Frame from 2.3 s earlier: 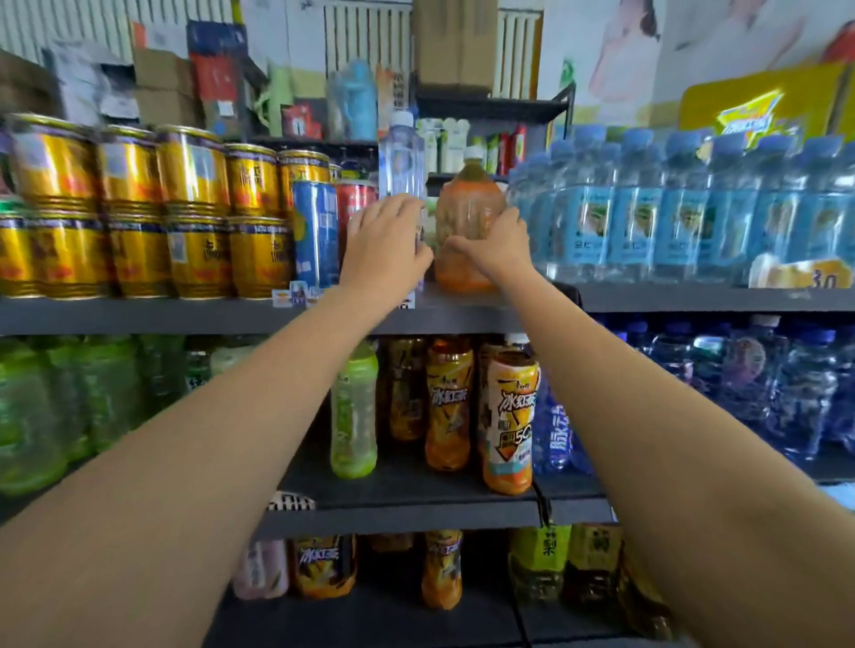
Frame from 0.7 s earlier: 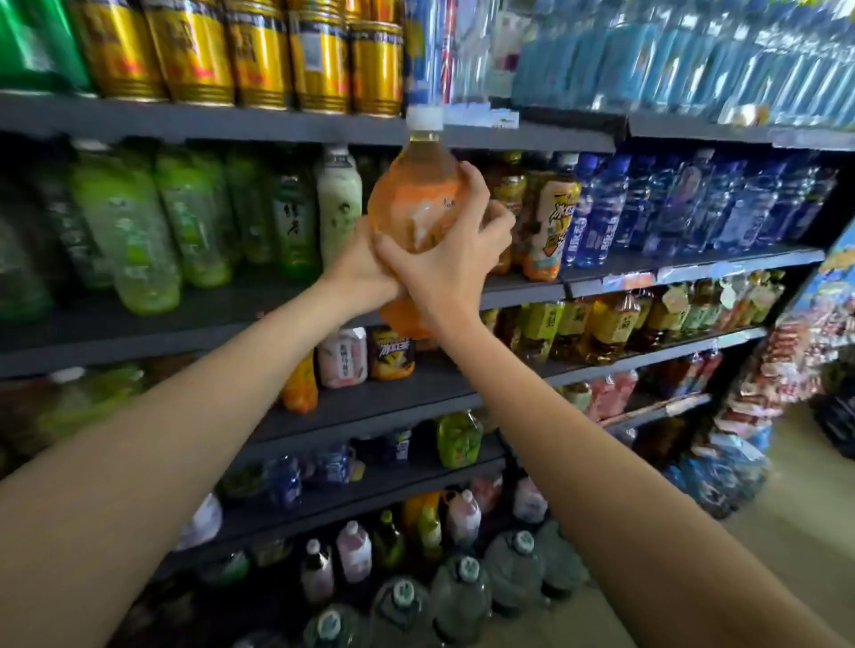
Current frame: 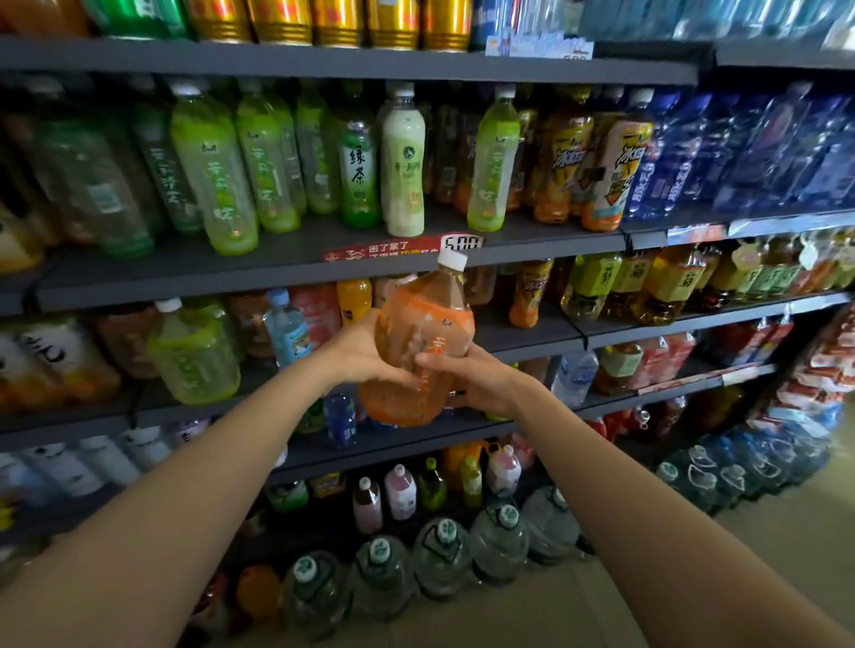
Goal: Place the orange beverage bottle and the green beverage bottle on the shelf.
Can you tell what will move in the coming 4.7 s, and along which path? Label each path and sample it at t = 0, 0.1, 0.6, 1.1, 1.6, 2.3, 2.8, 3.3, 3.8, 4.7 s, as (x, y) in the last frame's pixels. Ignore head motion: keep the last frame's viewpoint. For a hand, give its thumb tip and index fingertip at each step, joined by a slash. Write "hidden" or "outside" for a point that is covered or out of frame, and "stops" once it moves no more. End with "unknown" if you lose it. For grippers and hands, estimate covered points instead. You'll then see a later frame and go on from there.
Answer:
large orange drink bottle with white cap: (418, 345) (413, 361) (437, 352) (516, 327) (490, 299) stops
iced tea bottle with yellow cap: (529, 291) (529, 291) (529, 291) (529, 291) (529, 291) (530, 287) (541, 314) (599, 193) (595, 163) (590, 154)
left hand: (425, 382)/(401, 318) (416, 401)/(395, 332) (431, 379)/(416, 324) (507, 306)/(500, 317) (492, 318)/(465, 321) (499, 311)/(495, 303) (555, 336)/(530, 312) (618, 219)/(586, 204) (584, 183)/(562, 171) (564, 189)/(548, 178)
right hand: (411, 363)/(414, 341) (412, 385)/(411, 357) (426, 390)/(441, 344) (505, 350)/(518, 312) (497, 314)/(517, 309) (510, 310)/(534, 295) (531, 343)/(535, 330) (581, 237)/(590, 213) (568, 198)/(587, 182) (582, 188)/(598, 178)

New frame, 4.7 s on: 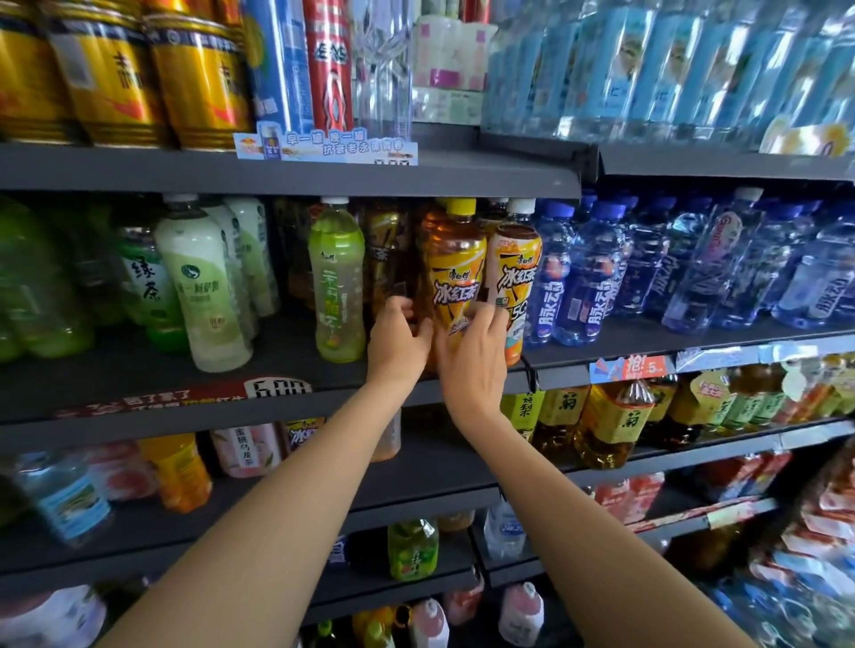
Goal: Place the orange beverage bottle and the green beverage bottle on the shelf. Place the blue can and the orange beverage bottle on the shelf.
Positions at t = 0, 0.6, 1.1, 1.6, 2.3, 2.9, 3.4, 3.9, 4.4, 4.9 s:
iced tea bottle with yellow cap: (454, 277) (435, 307) (435, 307) (435, 307) (435, 307) (435, 307) (435, 307) (435, 307) hidden hidden
green tea bottle with white cap: (338, 282) (347, 282) (388, 301) (83, 293) outside outside stops
blue can with yellow circle: (278, 64) (278, 64) (278, 64) (278, 64) (278, 64) (278, 64) (278, 64) (275, 61) (275, 4) outside
left hand: (425, 318)/(410, 301) (279, 346)/(278, 317) (280, 365)/(284, 317) outside outside outside (73, 335)/(91, 282) (135, 100)/(109, 1) (153, 68)/outside outside
right hand: (441, 322)/(467, 308) (307, 323)/(361, 301) (326, 346)/(389, 327) outside/(44, 317) outside/(29, 318) (8, 349)/(23, 338) (164, 317)/(170, 310) (225, 56)/outside outside unknown

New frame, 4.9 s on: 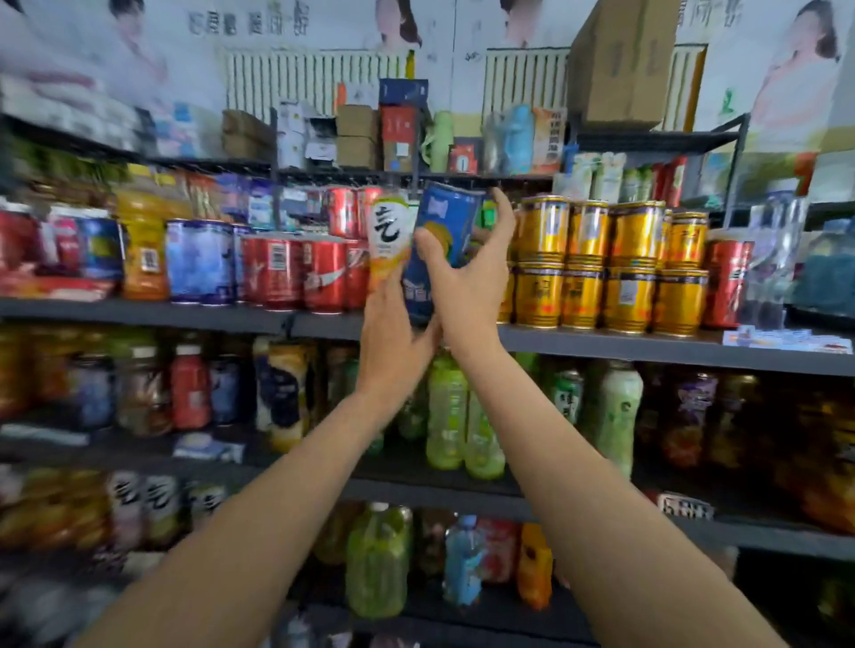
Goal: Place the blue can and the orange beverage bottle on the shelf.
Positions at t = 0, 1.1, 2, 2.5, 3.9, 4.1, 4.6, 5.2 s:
blue can with yellow circle: (436, 251) (202, 247) (217, 264) (215, 264) (127, 255) (126, 255) stops
orange juice bottle with yellow cap: (143, 238) (143, 238) (143, 238) (143, 232) outside outside outside outside
left hand: (444, 311)/(412, 257) (136, 280)/(140, 259) (174, 293)/(183, 260) (156, 259)/(138, 250) (23, 243)/(10, 232) (14, 250)/(7, 239) outside outside
right hand: (421, 233)/(486, 193) (154, 222)/(208, 205) (180, 246)/(222, 226) (176, 261)/(223, 250) (108, 257)/(142, 248) (110, 258)/(146, 248) outside outside/(23, 360)

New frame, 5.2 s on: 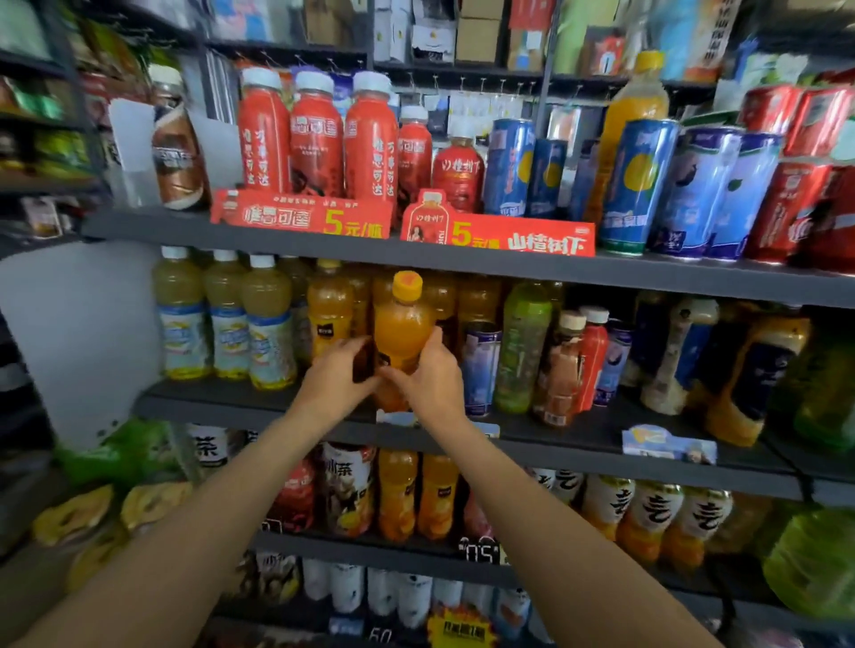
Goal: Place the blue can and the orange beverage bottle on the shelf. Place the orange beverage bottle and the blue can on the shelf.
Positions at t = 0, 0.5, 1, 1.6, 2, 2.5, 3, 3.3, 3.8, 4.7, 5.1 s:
orange juice bottle with yellow cap: (402, 339) (377, 334) stops
orange juice bottle with yellow cap: (628, 127) (628, 127) (628, 127) (617, 140) (595, 127) (585, 46) (444, 191) (438, 296) (421, 333) (422, 333) (418, 316)
left hand: (382, 375)/(371, 336) (346, 367)/(348, 337) (433, 267)/(455, 249) (611, 104)/(606, 71) (619, 118)/(587, 97) (617, 11)/outside (457, 176)/(438, 114) (361, 305)/(376, 272) (366, 374)/(382, 328) (366, 374)/(376, 361) (446, 358)/(456, 320)
right hand: (377, 365)/(423, 329) (365, 345)/(395, 320) (469, 281)/(460, 277) (626, 86)/(656, 26) (602, 63)/(610, 38) outside (402, 211)/(456, 175) (391, 324)/(454, 280) (389, 354)/(435, 327) (404, 365)/(432, 353) (482, 363)/(499, 319)

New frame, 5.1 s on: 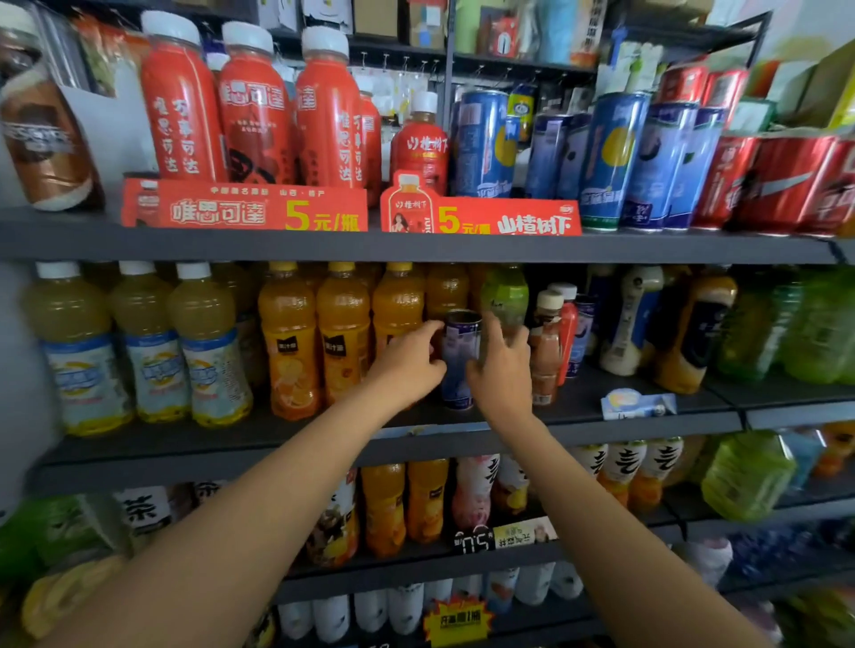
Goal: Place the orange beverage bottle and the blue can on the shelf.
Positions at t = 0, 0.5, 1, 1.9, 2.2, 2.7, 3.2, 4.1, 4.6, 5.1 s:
blue can with yellow circle: (612, 159) (612, 159) (612, 159) (623, 160) (603, 162) (595, 165) (595, 99) (578, 139) (556, 108) (530, 148)
pale blue and purple can: (460, 358) (462, 357) (524, 294) (716, 133) (714, 145) (669, 168) (642, 163) (611, 164) stops
left hand: (441, 357)/(442, 313) (459, 383)/(448, 346) (529, 340)/(517, 290) (663, 144)/(621, 118) (651, 159)/(581, 136) (637, 175)/(567, 143) (634, 100)/(589, 99) (609, 145)/(547, 118) (538, 146)/(524, 108) (490, 159)/(497, 143)
right hand: (474, 356)/(485, 307) (455, 346)/(471, 330) (516, 281)/(566, 241) (682, 177)/(743, 132) (683, 182)/(732, 143) (650, 203)/(699, 154) (626, 198)/(683, 139) (633, 180)/(625, 180) (546, 132)/(590, 46) (515, 154)/(547, 126)

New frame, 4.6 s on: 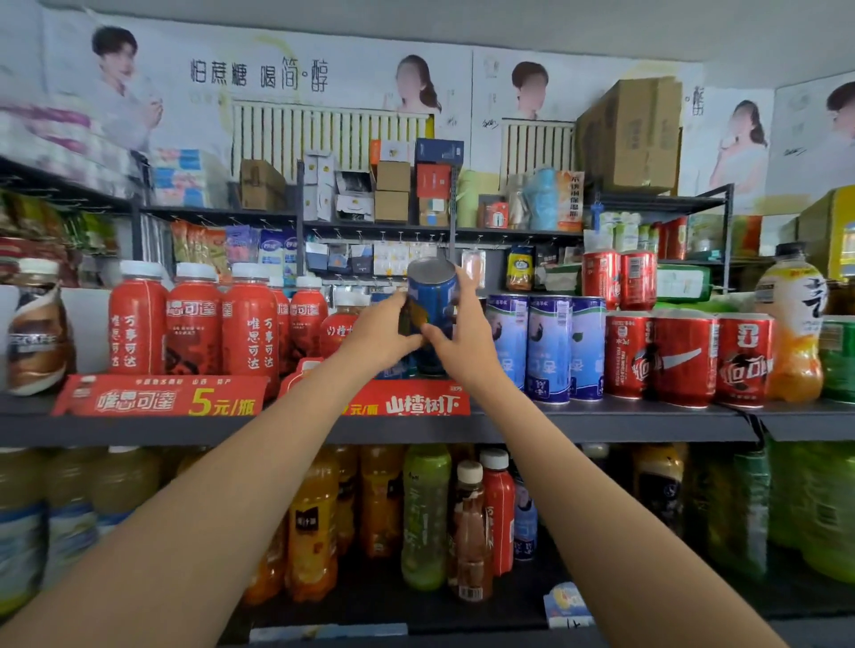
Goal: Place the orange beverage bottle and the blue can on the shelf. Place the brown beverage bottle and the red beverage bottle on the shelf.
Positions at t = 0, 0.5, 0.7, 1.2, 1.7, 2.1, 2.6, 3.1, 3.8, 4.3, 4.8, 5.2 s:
blue can with yellow circle: (432, 307) (427, 333) stops
brown coffee bottle with cream cap: (470, 532) (470, 532) (470, 532) (470, 532) (470, 532) (470, 532) (460, 530) (191, 397) (55, 318) (74, 319) (61, 337) (61, 337)
left hand: (422, 335)/(414, 304) (386, 345)/(395, 331) (359, 330)/(371, 316) (216, 360)/(231, 333) (286, 549)/(308, 516) (402, 567)/(411, 507) (447, 586)/(443, 505) (177, 483)/(150, 393) (32, 371)/(54, 338) (31, 378)/(56, 359) (159, 515)/(207, 477) (396, 539)/(409, 473)
right hand: (423, 326)/(452, 263) (414, 338)/(447, 313) (411, 305)/(421, 266) (280, 372)/(267, 342) (375, 570)/(377, 535) (462, 565)/(496, 501) (435, 561)/(476, 519) (121, 437)/(213, 394) (30, 322)/(72, 320) (76, 336)/(89, 293) (224, 491)/(235, 458) (462, 524)/(492, 462)

